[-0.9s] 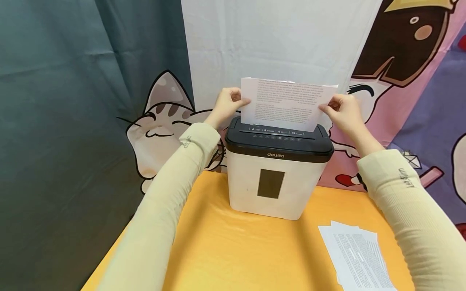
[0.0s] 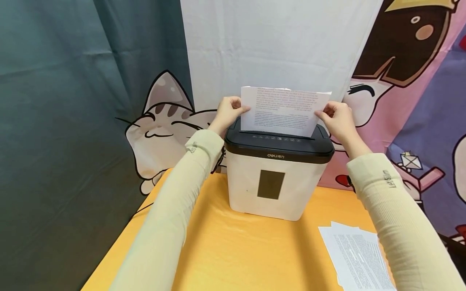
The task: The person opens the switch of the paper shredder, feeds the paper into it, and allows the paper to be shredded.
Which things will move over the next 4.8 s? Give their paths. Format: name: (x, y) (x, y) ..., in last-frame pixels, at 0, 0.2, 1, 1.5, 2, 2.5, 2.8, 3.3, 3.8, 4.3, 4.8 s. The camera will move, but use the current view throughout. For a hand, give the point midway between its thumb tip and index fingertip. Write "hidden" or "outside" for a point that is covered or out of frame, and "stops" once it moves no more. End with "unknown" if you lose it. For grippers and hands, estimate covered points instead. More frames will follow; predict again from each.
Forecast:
printed paper sheet: (282, 112) (282, 112) (283, 115) (280, 120) (279, 124) (279, 124) (279, 127) (277, 132) hidden hidden hidden
left hand: (247, 108) (247, 108) (249, 111) (247, 120) (246, 125) (245, 126) (244, 127) (247, 124) (249, 124) (246, 127) (243, 139)
right hand: (317, 112) (318, 112) (317, 116) (313, 122) (311, 128) (310, 129) (310, 131) (308, 130) (307, 131) (311, 134) (310, 145)

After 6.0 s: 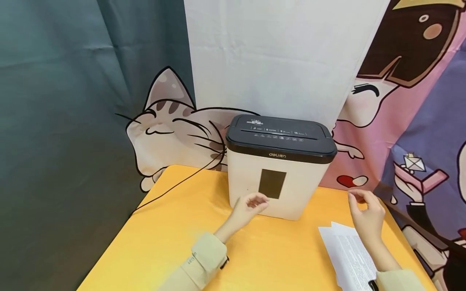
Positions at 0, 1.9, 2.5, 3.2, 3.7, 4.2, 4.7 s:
printed paper sheet: (352, 261) (354, 261) (354, 260) (347, 255) (341, 251) (317, 251) (302, 253)
left hand: (269, 204) (311, 255) (310, 256) (298, 249) (285, 231) (285, 227) (288, 239)
right hand: (352, 194) (372, 258) (373, 261) unknown

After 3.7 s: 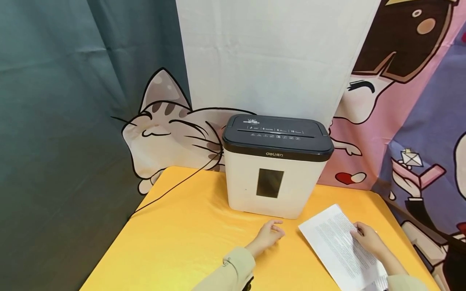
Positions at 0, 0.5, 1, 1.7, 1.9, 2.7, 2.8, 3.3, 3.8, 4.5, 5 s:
printed paper sheet: (341, 249) (316, 249) (301, 252) (283, 238) (279, 233) (277, 226) (277, 225) (276, 221) (273, 208) (274, 180) (276, 157)
left hand: (284, 230) (284, 227) (287, 238) (265, 230) (260, 226) (254, 220) (254, 219) (250, 215) (245, 203) (243, 174) (241, 152)
right hand: (353, 233) (325, 230) (306, 233) (307, 237) (308, 235) (301, 225) (301, 224) (301, 220) (301, 208) (304, 181) (310, 159)

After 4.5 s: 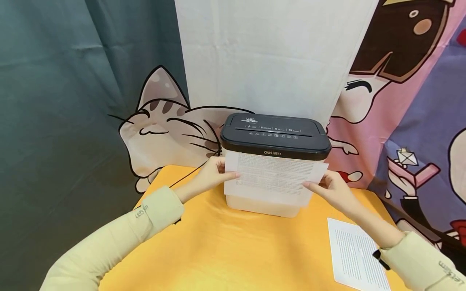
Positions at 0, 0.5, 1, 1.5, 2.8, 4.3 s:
printed paper sheet: (272, 179) (274, 156) (280, 122) (282, 104) (280, 112) (275, 121)
left hand: (241, 173) (240, 151) (237, 117) (238, 100) (244, 108) (240, 122)
right hand: (302, 180) (307, 158) (314, 122) (316, 102) (312, 112) (309, 126)

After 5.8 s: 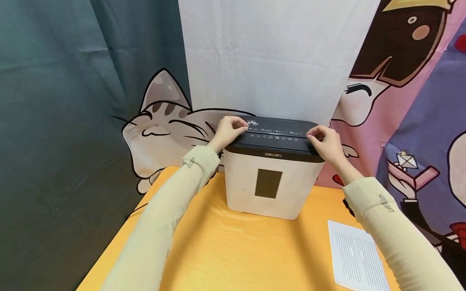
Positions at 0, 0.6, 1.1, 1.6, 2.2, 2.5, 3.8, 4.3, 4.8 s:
printed paper sheet: (356, 257) (356, 257) (356, 257) (356, 257) (356, 257) (356, 257) hidden hidden (344, 250)
left hand: (248, 127) (253, 137) (256, 159) (273, 191) (295, 226) (311, 245) (326, 252) (318, 244) (298, 231)
right hand: (309, 135) (318, 142) (336, 159) (353, 182) (365, 210) (376, 228) unknown

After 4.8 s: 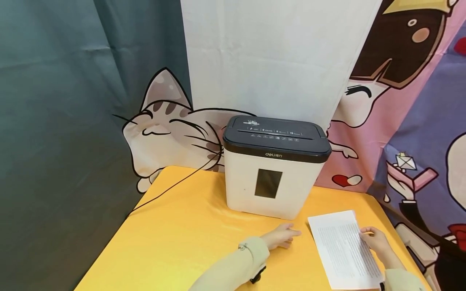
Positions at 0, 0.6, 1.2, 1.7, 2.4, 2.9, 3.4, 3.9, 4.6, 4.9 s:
printed paper sheet: (344, 250) (317, 252) (293, 251) (278, 236) (266, 224) (270, 224) (266, 219) (266, 202) (274, 156) (279, 133)
left hand: (298, 231) (287, 228) (280, 238) (266, 229) (250, 216) (244, 218) (235, 211) (233, 193) (238, 147) (239, 127)
right hand: (361, 235) (322, 228) (291, 227) (290, 223) (294, 220) (298, 221) (299, 216) (302, 206) (315, 161) (319, 134)

